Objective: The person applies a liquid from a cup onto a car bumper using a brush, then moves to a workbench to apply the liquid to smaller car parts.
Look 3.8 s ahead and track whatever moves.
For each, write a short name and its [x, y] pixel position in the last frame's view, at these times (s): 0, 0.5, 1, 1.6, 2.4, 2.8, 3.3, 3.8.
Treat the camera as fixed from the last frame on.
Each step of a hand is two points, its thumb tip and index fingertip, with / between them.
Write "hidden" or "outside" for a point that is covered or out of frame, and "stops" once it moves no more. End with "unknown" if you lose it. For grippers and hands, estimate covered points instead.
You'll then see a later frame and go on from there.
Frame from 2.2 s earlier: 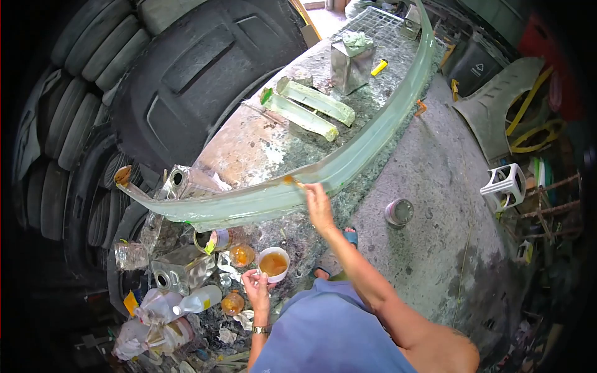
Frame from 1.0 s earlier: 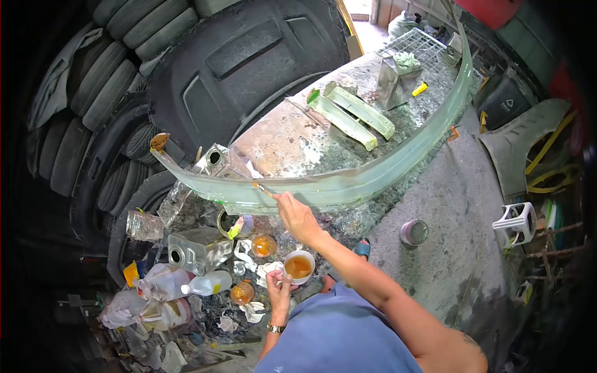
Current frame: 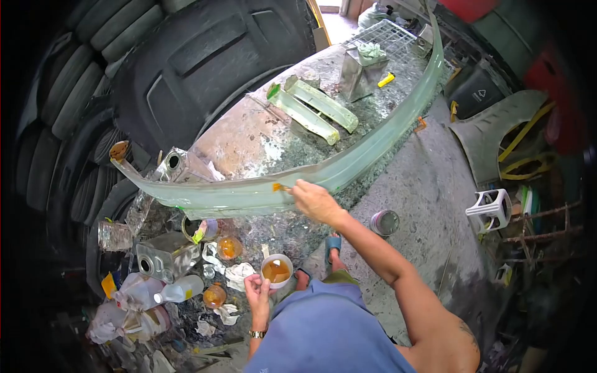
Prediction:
white plastic cup: [276, 270] [286, 268] [297, 261] [315, 250] [306, 253] [304, 254] [302, 258] [302, 260]
small wooden-handled paintbrush: [285, 189] [250, 192] [313, 183] [324, 174] [307, 182] [352, 167] [323, 179] [332, 175]
left hand: [266, 280]/[258, 276] [277, 278]/[268, 275] [289, 272]/[279, 269] [308, 261]/[297, 261] [298, 261]/[289, 260] [295, 263]/[285, 261] [294, 268]/[284, 265] [293, 269]/[285, 268]
right hand: [298, 201]/[294, 194] [257, 199]/[254, 190] [326, 179]/[322, 180] [336, 174]/[331, 173] [321, 192]/[321, 185] [357, 177]/[357, 174] [335, 178]/[333, 176] [346, 175]/[344, 174]

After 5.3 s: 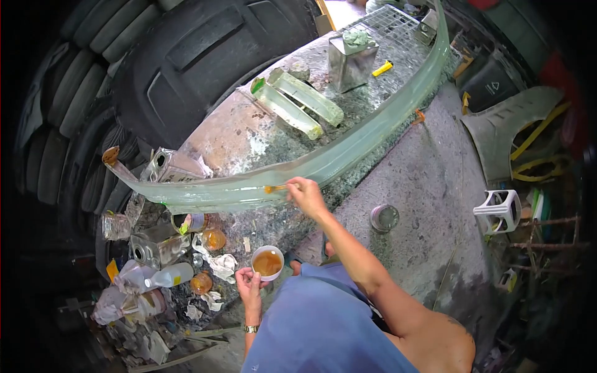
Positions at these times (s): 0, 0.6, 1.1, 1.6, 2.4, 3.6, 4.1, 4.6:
white plastic cup: [267, 263] [266, 263] [278, 257] [322, 238] [483, 196] [499, 75] [463, 29] [423, 0]
small wooden-handled paintbrush: [279, 187] [271, 198] [325, 178] [422, 174] [520, 235] [514, 122] [463, 14] outside
left hand: [257, 273]/[249, 269] [255, 273]/[249, 270] [269, 267]/[260, 263] [309, 246]/[299, 237] [481, 195]/[472, 190] [497, 73]/[492, 73] [463, 29]/[459, 30] [425, 1]/[421, 3]
right hand: [286, 186]/[283, 185] [281, 200]/[279, 196] [334, 171]/[333, 171] [434, 188]/[430, 185] [518, 245]/[516, 242] [516, 126]/[515, 127] [469, 18]/[467, 17] outside

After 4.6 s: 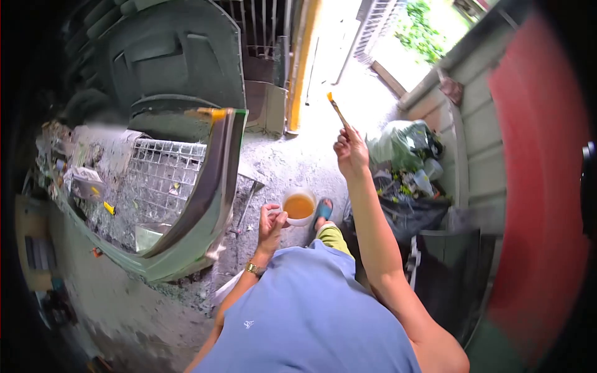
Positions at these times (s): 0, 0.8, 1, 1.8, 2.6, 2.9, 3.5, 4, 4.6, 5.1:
white plastic cup: [298, 207] [238, 90] [214, 98] [124, 95] [78, 102] [67, 110] [63, 115] [61, 116] stops
small wooden-handled paintbrush: [340, 113] [240, 50] [195, 61] [140, 56] [72, 80] [60, 97] [50, 108] [51, 108] [50, 107] [51, 114]
left hand: [285, 214]/[279, 207] [240, 95]/[231, 108] [213, 104]/[207, 115] [121, 97]/[122, 104] [77, 105]/[76, 109] [66, 111]/[65, 117] [63, 113]/[63, 117] [60, 115]/[60, 119] [58, 111]/[56, 116] [57, 111]/[57, 116]
right hand: [350, 127]/[348, 125] [253, 45]/[255, 47] [206, 53]/[208, 55] [144, 50]/[145, 51] [74, 74]/[74, 75] [61, 94]/[61, 95] [51, 106]/[50, 108] [52, 106]/[51, 107] [52, 105]/[50, 107] [49, 116]/[50, 116]

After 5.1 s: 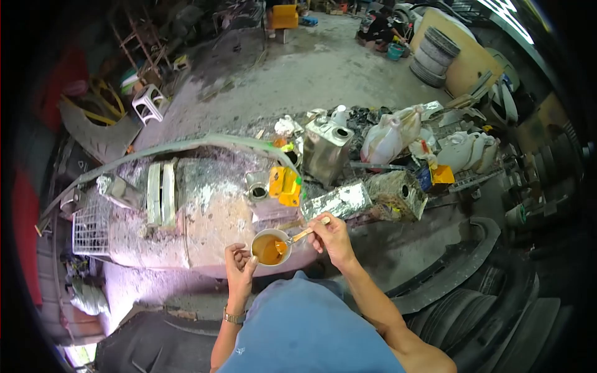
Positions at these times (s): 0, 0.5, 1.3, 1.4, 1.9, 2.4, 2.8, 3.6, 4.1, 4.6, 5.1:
white plastic cup: [271, 248] [261, 234] [251, 248] [251, 248] [255, 250] [260, 254] [258, 259] [259, 258] [256, 256] [260, 259] [261, 259]
small wooden-handled paintbrush: [300, 235] [318, 185] [312, 169] [315, 168] [330, 214] [318, 225] [338, 174] [318, 150] [320, 204] [318, 153] [309, 146]
left hand: [256, 258]/[244, 245] [241, 243]/[238, 234] [233, 256]/[231, 250] [234, 256]/[232, 251] [239, 258]/[235, 255] [247, 265]/[242, 261] [245, 269]/[241, 266] [246, 269]/[241, 266] [245, 267]/[240, 264] [247, 270]/[243, 267] [249, 270]/[244, 268]
right hand: [312, 222]/[310, 227] [335, 190]/[328, 186] [315, 174]/[314, 165] [319, 177]/[320, 168] [327, 222]/[330, 209] [326, 235]/[323, 223] [345, 182]/[344, 174] [328, 142]/[322, 147] [318, 211]/[319, 198] [323, 152]/[319, 150] [311, 137]/[311, 144]

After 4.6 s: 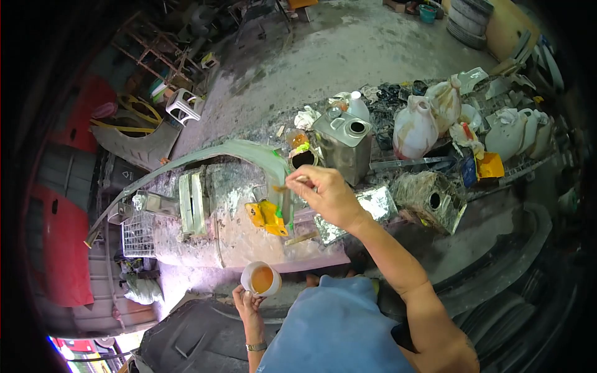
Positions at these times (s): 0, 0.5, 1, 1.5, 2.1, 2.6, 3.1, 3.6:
small wooden-handled paintbrush: [289, 186] [290, 169] [323, 197] [304, 180] [307, 185] [327, 209] [305, 163] [293, 161]
right hand: [294, 185]/[293, 180] [292, 157]/[294, 165] [344, 182]/[333, 185] [317, 171]/[311, 175] [312, 187]/[308, 181] [338, 203]/[327, 202] [309, 161]/[305, 163] [296, 171]/[292, 164]

